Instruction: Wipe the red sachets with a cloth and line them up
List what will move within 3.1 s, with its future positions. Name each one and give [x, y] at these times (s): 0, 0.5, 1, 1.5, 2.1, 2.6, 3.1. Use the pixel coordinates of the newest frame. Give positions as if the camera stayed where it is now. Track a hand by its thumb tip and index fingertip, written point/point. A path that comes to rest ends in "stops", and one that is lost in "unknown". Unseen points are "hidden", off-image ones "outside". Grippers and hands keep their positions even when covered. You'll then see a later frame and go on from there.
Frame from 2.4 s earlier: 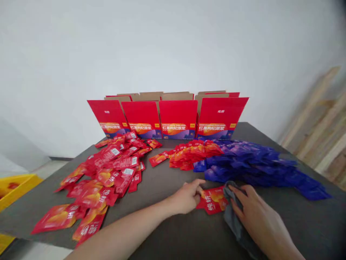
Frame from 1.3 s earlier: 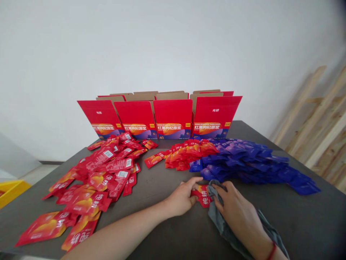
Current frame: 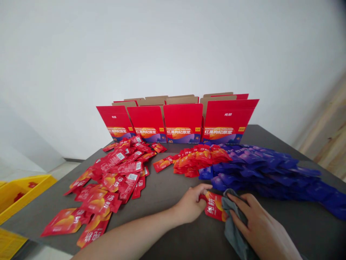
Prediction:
grey cloth: [232, 224] [250, 229] [244, 226] [212, 231] [260, 231] [251, 235] [238, 227]
red sachet: [216, 207] [223, 206] [221, 207] [227, 203] [228, 208] [224, 206] [219, 202]
right hand: [232, 210]/[227, 197] [247, 214]/[243, 201] [246, 214]/[242, 202] [216, 218]/[207, 200] [260, 217]/[256, 209] [251, 218]/[245, 203] [240, 205]/[234, 191]

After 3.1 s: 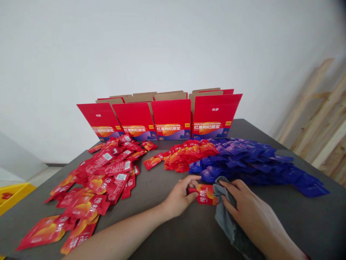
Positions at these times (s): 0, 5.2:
red sachet: [208, 194] [202, 150]
left hand: [197, 193]/[201, 179] [202, 151]/[206, 145]

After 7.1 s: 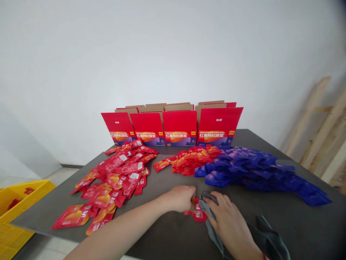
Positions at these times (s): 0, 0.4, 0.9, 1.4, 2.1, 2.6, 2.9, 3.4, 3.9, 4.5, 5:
grey cloth: [213, 224] [216, 224] [236, 221] [231, 223] [224, 228] [237, 228] [241, 230] [239, 229] [239, 229] [239, 229] [249, 224]
red sachet: [199, 212] [205, 208] [215, 207] [212, 207] [212, 205] [213, 205] [215, 204] stops
left hand: [194, 215]/[194, 202] [202, 211]/[201, 200] [201, 212]/[205, 199] [200, 211]/[207, 199] [200, 211]/[207, 197] [202, 209]/[210, 196] [207, 208]/[210, 206] [206, 207]/[212, 207] [205, 207]/[212, 209] [205, 209]/[211, 207] [196, 206]/[207, 197]
right hand: [211, 211]/[204, 199] [220, 211]/[208, 197] [240, 213]/[227, 200] [236, 219]/[220, 204] [231, 224]/[211, 210] [242, 221]/[224, 208] [241, 221]/[227, 208] [241, 221]/[227, 208] [241, 221]/[227, 208] [241, 220]/[227, 207] [249, 214]/[238, 201]

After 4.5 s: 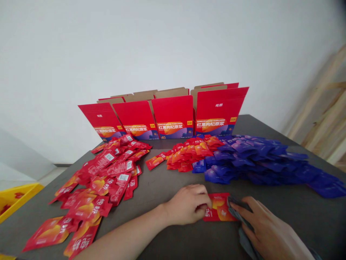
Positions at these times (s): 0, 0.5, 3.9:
grey cloth: [244, 230] [255, 224] [251, 222]
red sachet: [218, 207] [218, 205] [205, 147]
red sachet: [155, 162] [155, 162] [199, 198]
left hand: [205, 211]/[212, 208] [195, 208]/[207, 197] [195, 192]/[192, 192]
right hand: [246, 220]/[229, 206] [256, 213]/[242, 198] [251, 210]/[242, 197]

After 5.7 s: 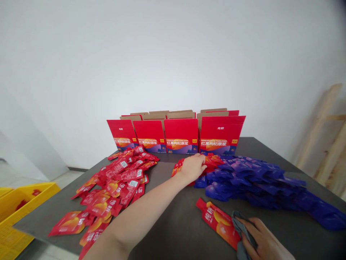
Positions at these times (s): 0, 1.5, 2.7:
grey cloth: [242, 233] [226, 253] [254, 247]
left hand: [207, 168]/[204, 167] [205, 228]/[212, 222] [201, 216]/[207, 212]
right hand: [243, 232]/[235, 220] [229, 242]/[216, 224] [257, 234]/[251, 226]

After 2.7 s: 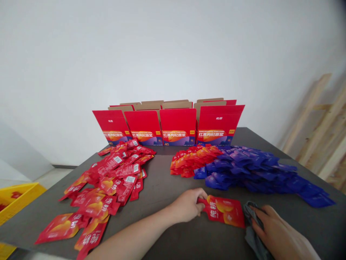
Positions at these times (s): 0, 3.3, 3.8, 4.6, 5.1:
grey cloth: [252, 230] hidden hidden [222, 230] [250, 224]
red sachet: [224, 211] [219, 151] stops
red sachet: hidden [171, 195] [193, 208] [211, 212] [224, 213]
left hand: [202, 207]/[208, 203] [179, 192]/[169, 201] [188, 198]/[197, 195] [204, 211]/[207, 211] [205, 215]/[208, 212]

